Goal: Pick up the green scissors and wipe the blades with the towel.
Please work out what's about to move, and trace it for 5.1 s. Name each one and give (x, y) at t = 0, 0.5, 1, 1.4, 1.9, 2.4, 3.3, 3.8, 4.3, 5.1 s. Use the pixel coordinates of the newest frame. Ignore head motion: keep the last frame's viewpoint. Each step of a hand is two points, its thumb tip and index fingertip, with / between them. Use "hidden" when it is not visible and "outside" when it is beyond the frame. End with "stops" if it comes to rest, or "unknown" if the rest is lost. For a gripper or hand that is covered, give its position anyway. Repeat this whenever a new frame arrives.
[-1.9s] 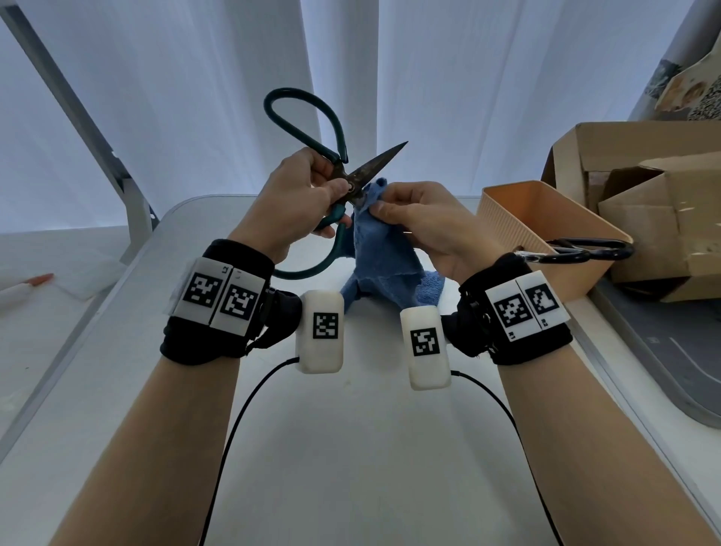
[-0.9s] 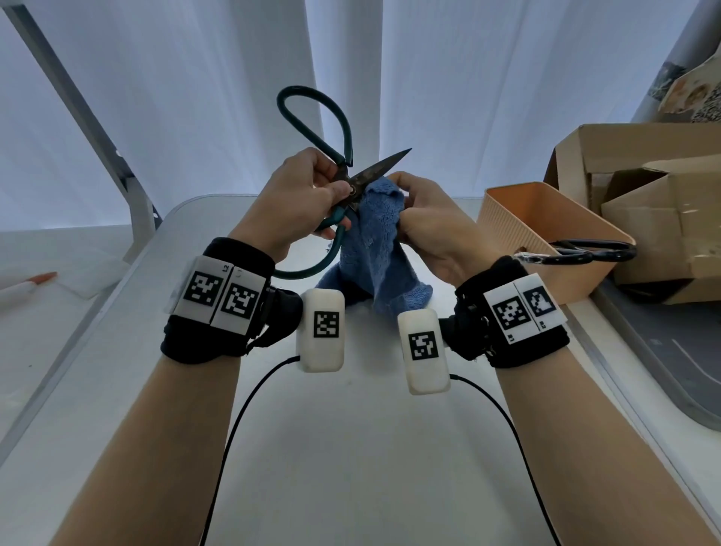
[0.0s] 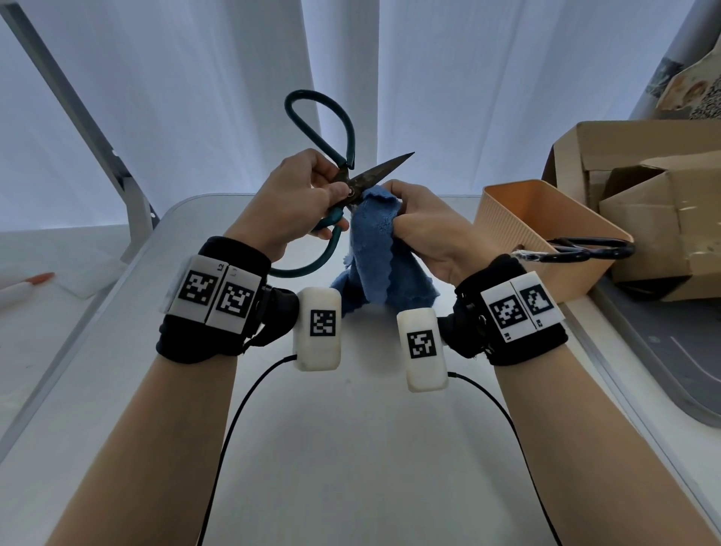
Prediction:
green-handled scissors: (347, 188) (345, 186) (337, 184) (337, 182) (338, 184) (336, 183) (334, 180) (325, 177) (316, 172) (331, 178)
blue towel: (380, 254) (379, 254) (380, 255) (380, 255) (375, 255) (377, 255) (379, 256) (379, 258) (381, 256) (377, 225)
left hand: (342, 185)/(336, 178) (342, 182)/(335, 177) (334, 180)/(329, 174) (332, 179)/(328, 172) (335, 181)/(330, 173) (332, 179)/(327, 173) (330, 176)/(325, 171) (322, 172)/(317, 166) (309, 167)/(307, 161) (326, 174)/(322, 167)
right hand: (380, 229)/(362, 209) (382, 227)/(361, 208) (372, 226)/(359, 210) (373, 227)/(358, 212) (380, 234)/(354, 205) (381, 235)/(358, 212) (378, 234)/(358, 214) (374, 230)/(360, 212) (380, 222)/(364, 212) (385, 199)/(368, 185)

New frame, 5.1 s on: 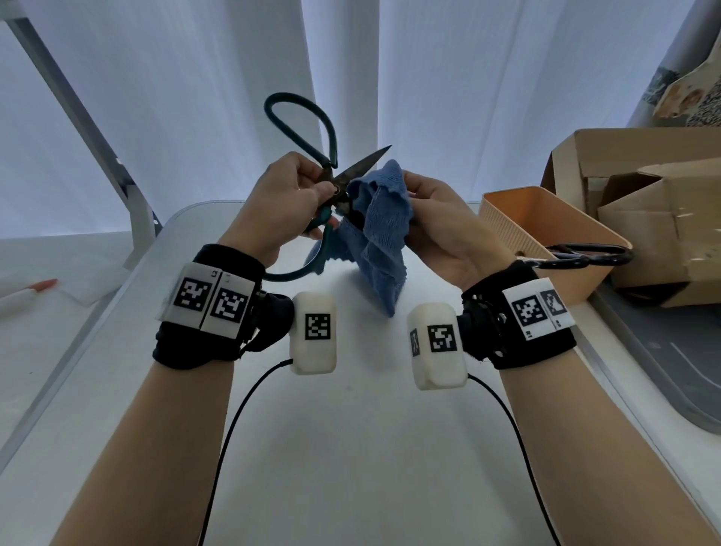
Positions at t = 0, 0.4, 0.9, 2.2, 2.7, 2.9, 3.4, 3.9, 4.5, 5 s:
green-handled scissors: (332, 186) (352, 190) (355, 191) (347, 191) (349, 191) (352, 192) (349, 190) (349, 189) (341, 183) (338, 183)
blue towel: (377, 232) (378, 248) (379, 250) (375, 257) (380, 258) (379, 260) (378, 260) (379, 260) (383, 261) (385, 265)
left hand: (327, 182)/(323, 176) (347, 189)/(342, 182) (350, 190)/(344, 183) (345, 188)/(339, 182) (346, 189)/(341, 183) (349, 191)/(343, 184) (348, 186)/(342, 181) (348, 186)/(344, 181) (338, 180)/(334, 175) (334, 180)/(332, 177)
right hand: (386, 207)/(368, 193) (373, 215)/(358, 202) (367, 218)/(359, 200) (358, 223)/(371, 210) (374, 226)/(374, 203) (373, 225)/(374, 205) (364, 224)/(374, 213) (366, 226)/(371, 207) (355, 218)/(367, 206) (362, 223)/(374, 211)

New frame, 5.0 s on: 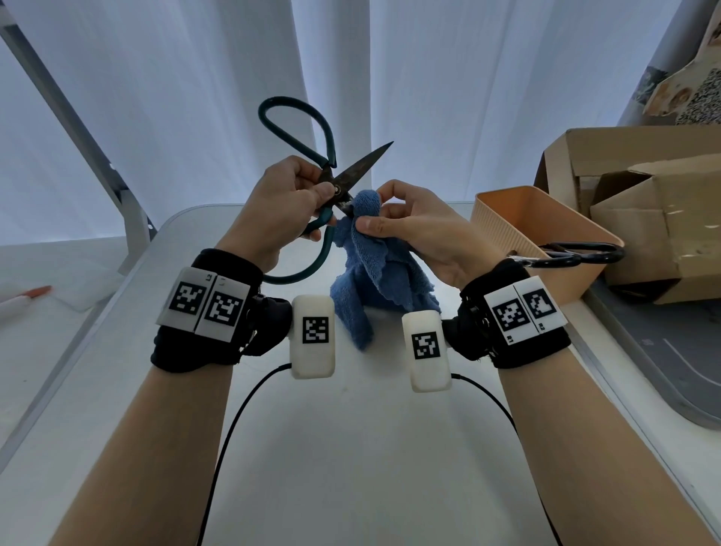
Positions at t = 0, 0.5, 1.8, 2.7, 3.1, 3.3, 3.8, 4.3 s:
green-handled scissors: (331, 186) (329, 185) (322, 188) (345, 175) (352, 190) (352, 189) (356, 172) (345, 179)
left hand: (327, 183)/(325, 180) (323, 184)/(322, 178) (317, 185)/(314, 181) (339, 187)/(329, 176) (348, 211)/(342, 190) (350, 210)/(340, 188) (346, 173)/(349, 191) (350, 178)/(356, 184)
right hand: (355, 225)/(367, 212) (357, 225)/(366, 213) (371, 221)/(357, 202) (390, 160)/(346, 206) (365, 198)/(351, 202) (367, 197)/(356, 199) (367, 186)/(354, 177) (357, 194)/(366, 167)

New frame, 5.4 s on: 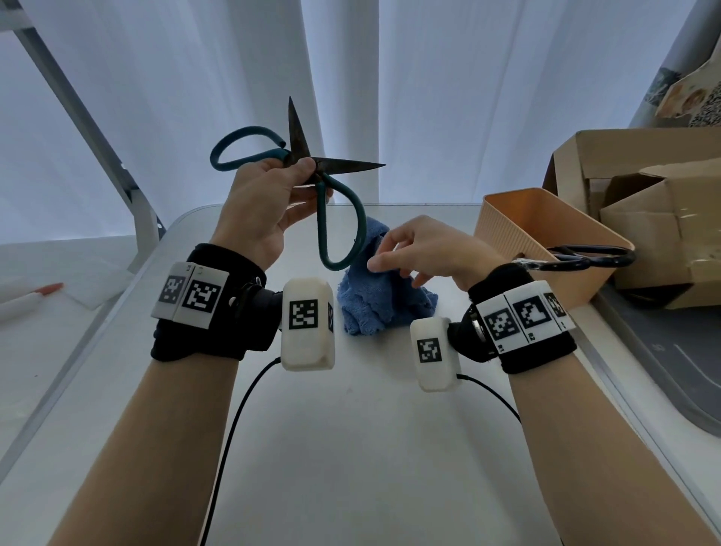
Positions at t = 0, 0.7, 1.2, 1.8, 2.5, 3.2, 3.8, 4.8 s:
green-handled scissors: (306, 167) (326, 179) (356, 192) (359, 196) (347, 194) (339, 191) (341, 197) (350, 202)
blue towel: (380, 287) (385, 258) (383, 268) (383, 271) (381, 267) (383, 264) (382, 271) (381, 272)
left hand: (307, 163)/(315, 164) (330, 176)/(329, 171) (361, 192)/(357, 182) (365, 199)/(361, 186) (353, 191)/(351, 185) (345, 192)/(342, 188) (348, 197)/(346, 192) (357, 203)/(354, 196)
right hand: (367, 264)/(377, 265) (416, 180)/(412, 183) (373, 210)/(376, 196) (373, 220)/(375, 196) (376, 198)/(365, 212) (369, 193)/(359, 201) (377, 189)/(364, 217) (368, 221)/(377, 199)

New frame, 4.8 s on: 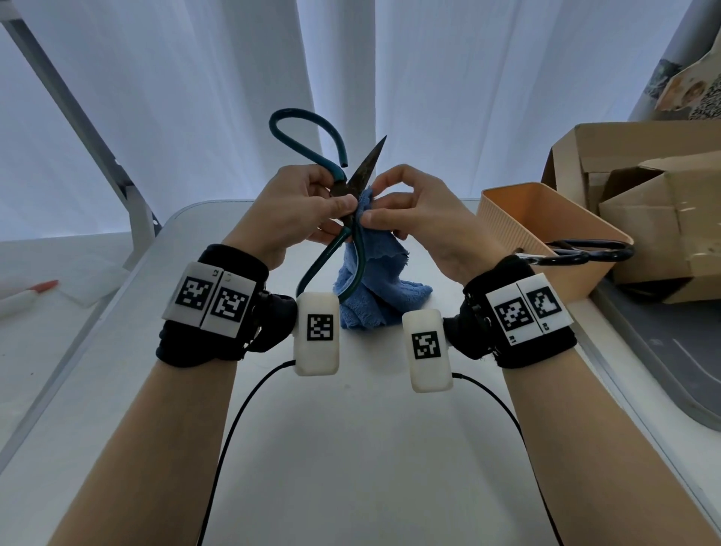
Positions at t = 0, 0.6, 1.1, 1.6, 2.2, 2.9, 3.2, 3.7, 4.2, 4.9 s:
green-handled scissors: (347, 197) (353, 197) (346, 194) (348, 193) (359, 191) (345, 183) (344, 184) (344, 184) (350, 184) (357, 185)
blue towel: (379, 268) (379, 270) (380, 269) (379, 270) (383, 271) (383, 256) (379, 253) (381, 262) (383, 262) (376, 264)
left hand: (353, 198)/(351, 191) (358, 199)/(355, 191) (351, 194)/(348, 187) (355, 191)/(347, 191) (356, 195)/(357, 192) (344, 188)/(342, 187) (344, 190)/(343, 189) (342, 189)/(342, 185) (349, 188)/(347, 184) (353, 189)/(353, 183)
right hand: (365, 216)/(374, 193) (370, 212)/(372, 193) (363, 215)/(370, 200) (371, 207)/(364, 200) (373, 204)/(371, 215) (380, 188)/(386, 193) (399, 167)/(395, 190) (379, 206)/(392, 187) (382, 202)/(389, 185) (385, 199)/(382, 184)

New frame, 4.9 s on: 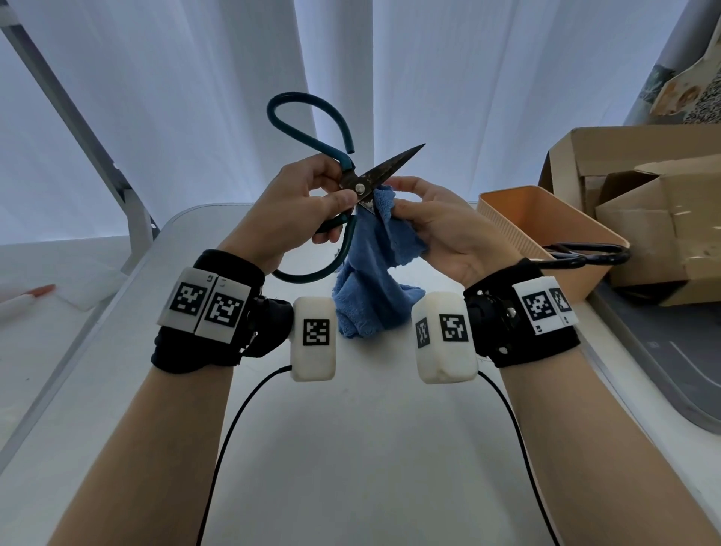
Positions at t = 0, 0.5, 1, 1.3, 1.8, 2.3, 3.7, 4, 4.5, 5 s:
green-handled scissors: (355, 189) (354, 187) (345, 183) (336, 180) (308, 175) (336, 182) (329, 183) (319, 178) (297, 171) (333, 189)
blue towel: (374, 268) (378, 267) (374, 266) (378, 268) (393, 257) (389, 259) (386, 269) (388, 270) (398, 267) (373, 263)
left hand: (351, 193)/(351, 188) (349, 192)/(350, 187) (340, 188)/(339, 184) (334, 185)/(334, 181) (308, 179)/(307, 176) (336, 187)/(335, 185) (328, 188)/(330, 184) (319, 184)/(320, 180) (297, 179)/(299, 175) (326, 196)/(330, 189)
right hand: (383, 204)/(380, 188) (380, 202)/(380, 190) (377, 200)/(378, 187) (377, 204)/(379, 191) (417, 179)/(411, 165) (361, 197)/(382, 172) (365, 210)/(363, 198) (364, 210)/(361, 202) (396, 210)/(395, 201) (373, 193)/(370, 187)

